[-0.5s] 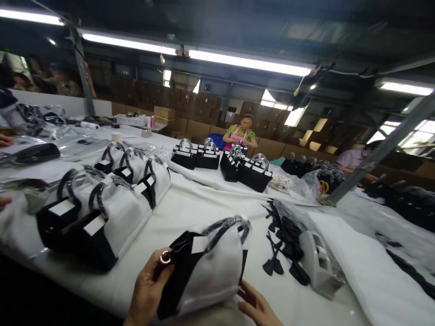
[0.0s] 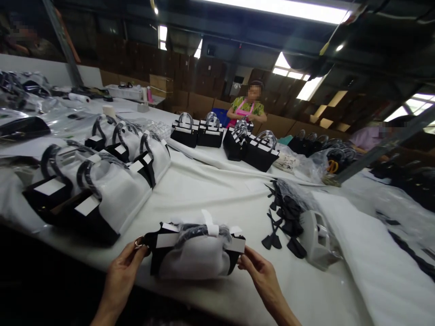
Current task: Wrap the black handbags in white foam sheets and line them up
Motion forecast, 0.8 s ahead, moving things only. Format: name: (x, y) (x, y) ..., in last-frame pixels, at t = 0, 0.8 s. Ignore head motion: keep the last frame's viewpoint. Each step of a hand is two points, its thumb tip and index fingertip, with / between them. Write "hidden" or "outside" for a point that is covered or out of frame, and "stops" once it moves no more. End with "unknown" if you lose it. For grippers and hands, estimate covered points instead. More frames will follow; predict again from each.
left hand: (145, 247)/(144, 237) (170, 250)/(169, 250)
right hand: (243, 253)/(238, 242) (226, 256)/(225, 256)

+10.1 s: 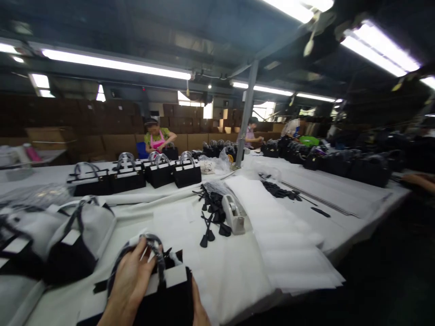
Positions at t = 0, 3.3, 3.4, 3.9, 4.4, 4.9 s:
black handbag with plastic-covered handles: (146, 299) (177, 253) (174, 257) (173, 249) (174, 257) (174, 261)
white foam liner flap: hidden hidden hidden (169, 220) (163, 234) (161, 236)
left hand: (145, 243)/(145, 240) (177, 223)/(175, 222) (178, 224)/(176, 223) (177, 206)/(172, 214) (172, 238)/(174, 234) (173, 251)/(172, 244)
right hand: outside/(187, 270) (181, 215)/(175, 214) (173, 229)/(167, 227) (168, 235)/(169, 237) (173, 239)/(171, 240) (175, 235)/(169, 233)

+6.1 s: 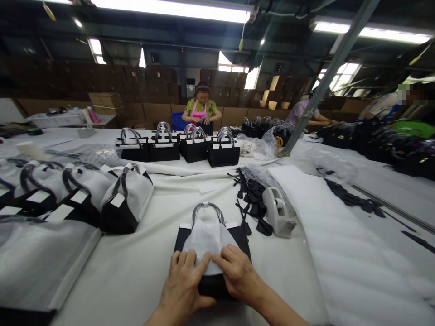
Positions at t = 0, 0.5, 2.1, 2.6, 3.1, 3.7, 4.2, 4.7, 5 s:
black handbag with plastic-covered handles: (212, 260) (209, 266) (203, 263) (207, 261) (207, 260) (207, 264) (203, 270) (203, 269) (206, 265)
white foam liner flap: (207, 243) (206, 247) (200, 247) (200, 247) (200, 247) (204, 248) (200, 240) hidden hidden
white foam wrapping sheet: hidden hidden hidden hidden outside (201, 311) (205, 281) (207, 271) (208, 268)
left hand: (212, 298)/(211, 252) (218, 303)/(220, 250) (222, 275)/(228, 258) (219, 265)/(231, 255) (213, 262)/(231, 253) (217, 272)/(225, 249) (209, 252)/(204, 248) (196, 258)/(191, 250) (190, 249)/(190, 239)
right hand: (225, 266)/(211, 259) (224, 273)/(217, 274) unknown

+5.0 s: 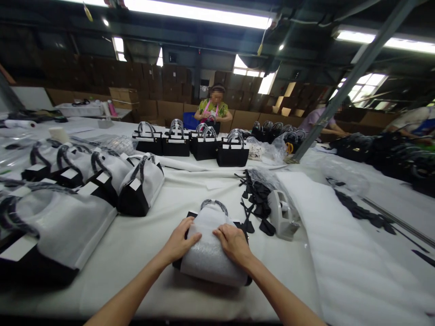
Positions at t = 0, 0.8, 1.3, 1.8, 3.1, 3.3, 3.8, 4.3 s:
black handbag with plastic-covered handles: (212, 247) (209, 253) stops
piece of clear tape: hidden hidden hidden hidden hidden hidden (295, 224) (299, 241)
left hand: (198, 232)/(198, 225) (223, 281)/(216, 237) (224, 287)/(220, 244) (216, 278)/(219, 246) (217, 279)/(229, 254) stops
right hand: (215, 228)/(219, 236) (214, 237)/(217, 243) (229, 226)/(225, 222) (239, 218)/(229, 226) (303, 218)/(297, 221) (298, 218)/(298, 226) (298, 215)/(298, 220) (300, 238)/(297, 243)

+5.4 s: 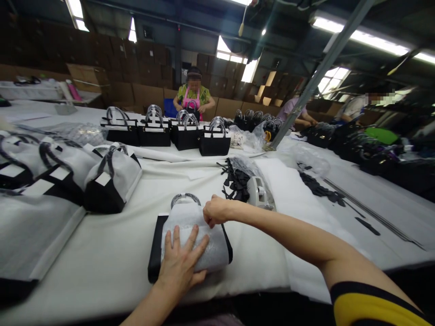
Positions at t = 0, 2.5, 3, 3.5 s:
piece of clear tape: hidden (272, 222) (268, 220) (229, 202)
left hand: (206, 270)/(209, 236) (177, 267)/(187, 245) (184, 273)/(184, 239) (188, 273)/(183, 235)
right hand: (213, 227)/(212, 225) (270, 218)/(269, 224) (265, 219)/(265, 222) (225, 201)/(227, 204)

